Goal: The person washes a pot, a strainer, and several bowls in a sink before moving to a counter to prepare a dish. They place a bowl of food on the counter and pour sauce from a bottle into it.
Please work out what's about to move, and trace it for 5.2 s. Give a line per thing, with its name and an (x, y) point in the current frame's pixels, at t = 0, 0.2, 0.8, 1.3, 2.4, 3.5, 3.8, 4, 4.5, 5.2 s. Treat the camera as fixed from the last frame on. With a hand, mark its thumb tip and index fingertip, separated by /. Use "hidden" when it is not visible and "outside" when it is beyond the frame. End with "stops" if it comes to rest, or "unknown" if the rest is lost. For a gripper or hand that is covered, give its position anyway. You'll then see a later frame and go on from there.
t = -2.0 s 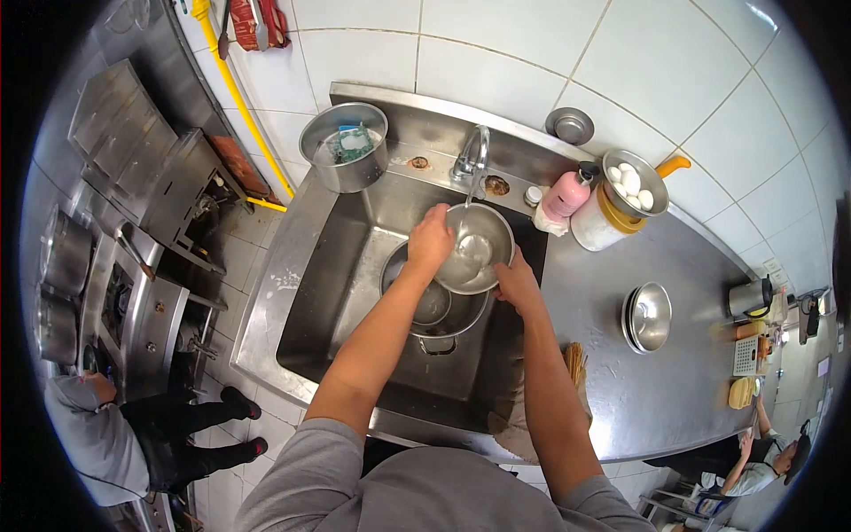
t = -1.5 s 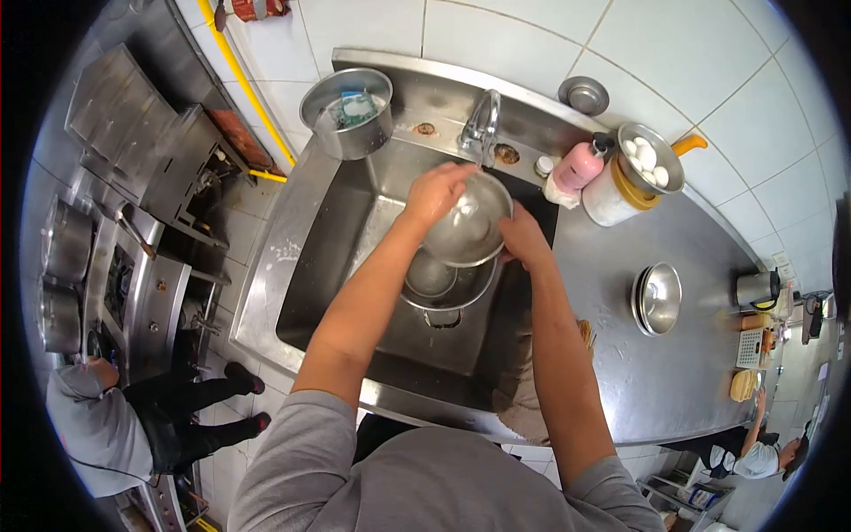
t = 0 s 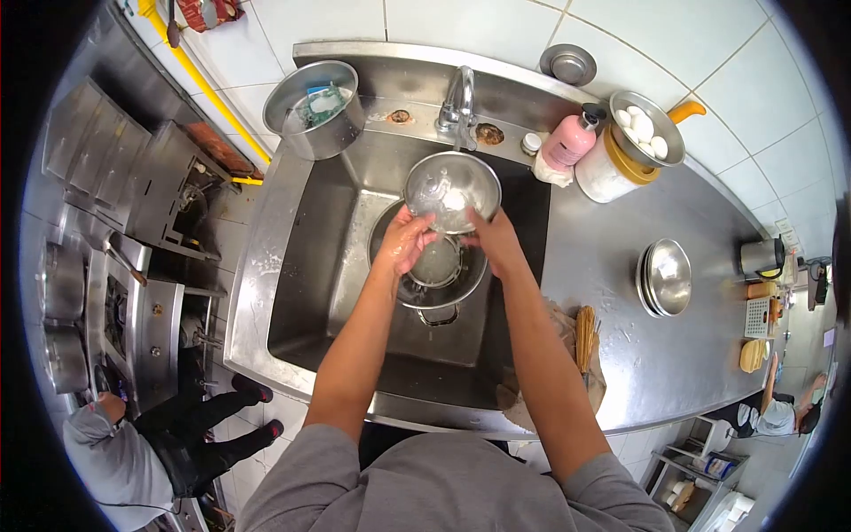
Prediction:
large steel bowl: (452, 193) (459, 179) (472, 170) (489, 219) (666, 279) hidden hidden hidden hidden hidden
small steel bowl: hidden hidden hidden (425, 231) (444, 171) (686, 275) (669, 274) stops
medium steel bowl: hidden hidden hidden hidden hidden hidden (432, 259) (427, 223) (432, 176) (467, 200)
left hand: (427, 215)/(430, 203) (412, 212)/(416, 207) (415, 247)/(409, 242) (399, 232)/(397, 227) (422, 155)/(430, 159) (406, 259)/(400, 249) (424, 240)/(429, 239) (407, 213)/(410, 196) (414, 238)/(400, 236) (425, 228)/(424, 224)
right hand: (470, 212)/(475, 203) (473, 186)/(470, 182) (450, 177)/(421, 191) (476, 213)/(470, 208) (472, 184)/(496, 156) (692, 299)/(692, 295) (681, 300)/(690, 294) (562, 261)/(571, 239) (450, 193)/(444, 193) (495, 208)/(494, 176)

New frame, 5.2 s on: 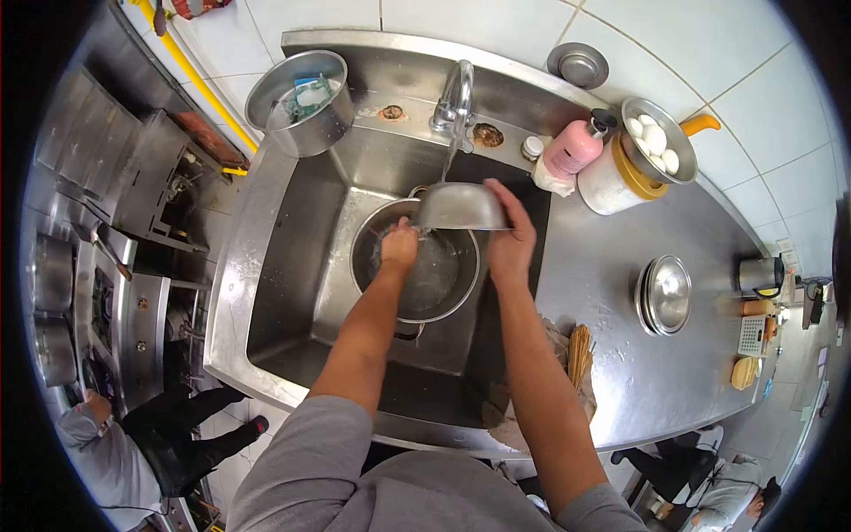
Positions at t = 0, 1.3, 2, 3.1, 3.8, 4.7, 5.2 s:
medium steel bowl: (460, 209) (602, 246) (678, 299) (678, 299) hidden hidden hidden
small steel bowl: hidden (426, 280) (424, 240) (460, 222) (676, 293) hidden hidden
stack of steel bowls: (664, 295) (664, 295) (664, 295) (664, 295) (664, 295) (653, 317) (637, 311)
two-handled steel pot: (416, 262) (416, 262) (416, 262) (416, 262) (430, 244) (439, 261) (439, 261)
left hand: (415, 232)/(414, 228) (418, 216)/(419, 215) (406, 248)/(403, 232) (450, 241)/(452, 227) (420, 305)/(416, 298) (437, 263)/(429, 258) (473, 220)/(474, 215)
right hand: (491, 220)/(491, 185) (597, 251)/(591, 241) (693, 347)/(692, 343) (492, 226)/(498, 193) (687, 321)/(677, 328) (648, 338)/(658, 331) (640, 343)/(653, 333)

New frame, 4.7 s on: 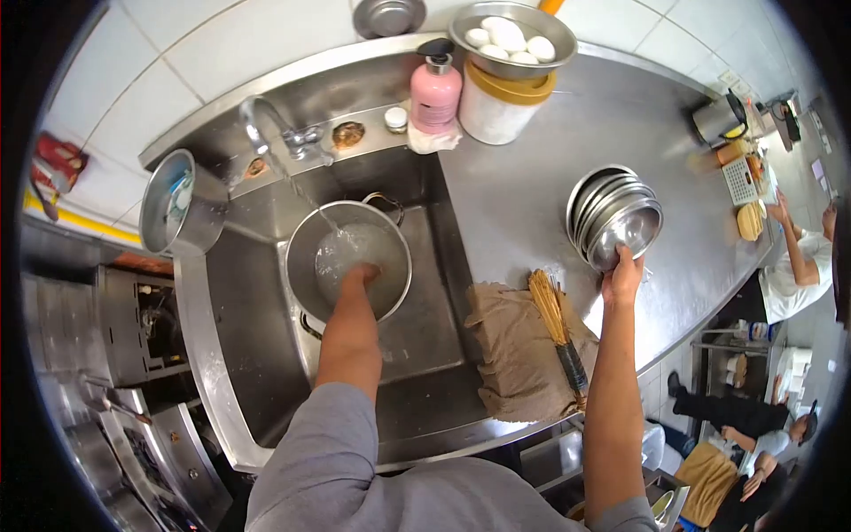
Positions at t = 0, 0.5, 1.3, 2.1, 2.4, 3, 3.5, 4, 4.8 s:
stack of steel bowls: (616, 221) (589, 230) (436, 432) outside outside outside outside outside outside
left hand: (381, 272)/(374, 270) (355, 230)/(363, 220) (392, 397)/(415, 378) outside/(495, 519) outside/(487, 520) (458, 520)/(481, 509) outside/(502, 526) outside unknown
right hand: (620, 246)/(630, 232) (607, 261)/(619, 242) (474, 465)/(523, 447) outside outside outside outside outside outside

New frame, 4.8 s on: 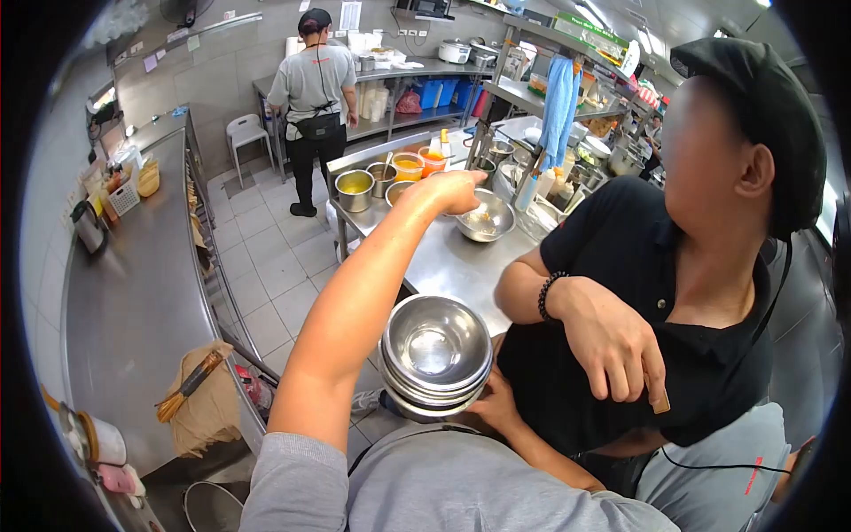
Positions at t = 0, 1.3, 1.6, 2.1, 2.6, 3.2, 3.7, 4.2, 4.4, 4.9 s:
stack of steel bowls: (435, 355) (531, 28) (566, 7) (586, 20) (568, 19) (567, 19) (567, 19) (567, 19) (567, 19) hidden
left hand: (468, 202)/(481, 177) (265, 317)/(266, 311) (281, 271)/(283, 269) (265, 239)/(265, 241) (241, 191)/(243, 196) (281, 141)/(283, 143) (284, 139)/(283, 141) (334, 117)/(333, 119) (367, 100)/(367, 101) (404, 104)/(403, 106)
right hand: (454, 403)/(463, 376) (516, 38)/(532, 42) (537, 9)/(566, 14) (554, 17)/(582, 21) (528, 28)/(548, 22) (446, 31)/(455, 32) (404, 89)/(406, 93) (422, 97)/(423, 102) (453, 97)/(455, 101) (521, 122)/(522, 128)

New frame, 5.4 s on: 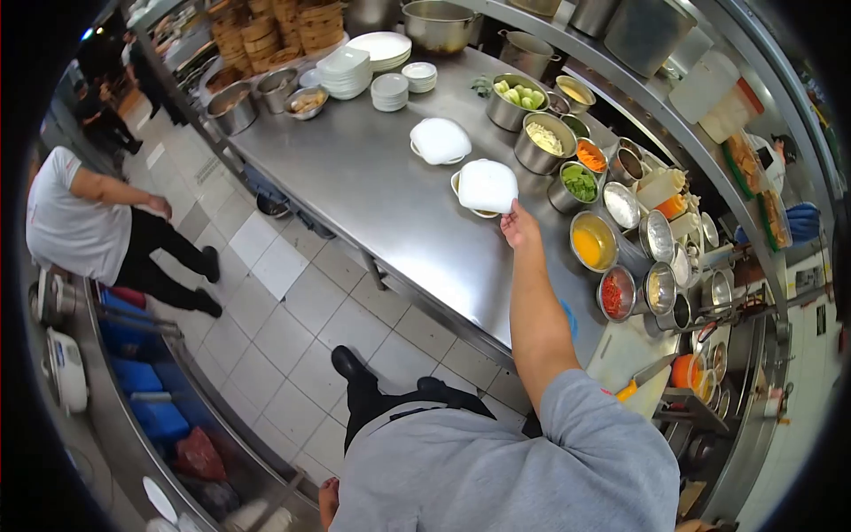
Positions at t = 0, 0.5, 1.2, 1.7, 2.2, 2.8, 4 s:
white square dish: (487, 186) (493, 140) (377, 220) (316, 75) (343, 59) stops
left hand: (336, 476)/(337, 475) (249, 329)/(252, 328) (348, 218)/(362, 220) (295, 84)/(300, 84) (327, 70)/(332, 75) (332, 196)/(333, 201) (293, 260)/(290, 257)
right hand: (515, 197)/(510, 201) (511, 164)/(512, 164) (367, 263)/(367, 250) (356, 221)/(359, 218) (336, 230)/(345, 229) (318, 328)/(322, 329) (280, 399)/(283, 399)

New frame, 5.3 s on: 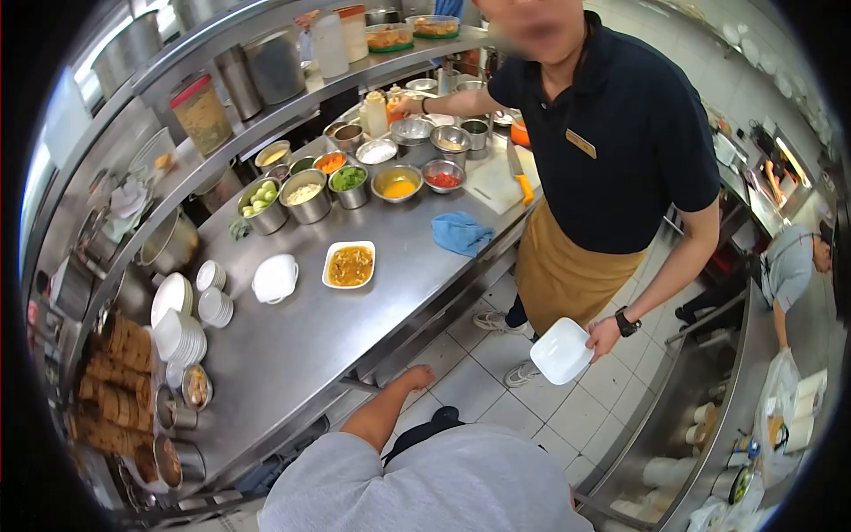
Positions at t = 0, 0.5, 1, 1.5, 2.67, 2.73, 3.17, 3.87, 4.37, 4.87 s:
left hand: (435, 379)/(432, 379) (439, 417)/(433, 422) (441, 438)/(437, 443) (431, 434)/(427, 436) (370, 404)/(369, 406) (372, 406)/(372, 408) (377, 414)/(375, 417) (419, 403)/(418, 403) (489, 384)/(482, 389) (570, 383)/(568, 383)
right hand: (559, 471)/(557, 470) (582, 441)/(581, 442) (577, 444)/(575, 443) (578, 457)/(576, 458) (501, 432)/(502, 431) (504, 434)/(506, 434) (505, 433)/(508, 434) (541, 465)/(542, 464) (617, 433)/(618, 431) (661, 355)/(659, 353)

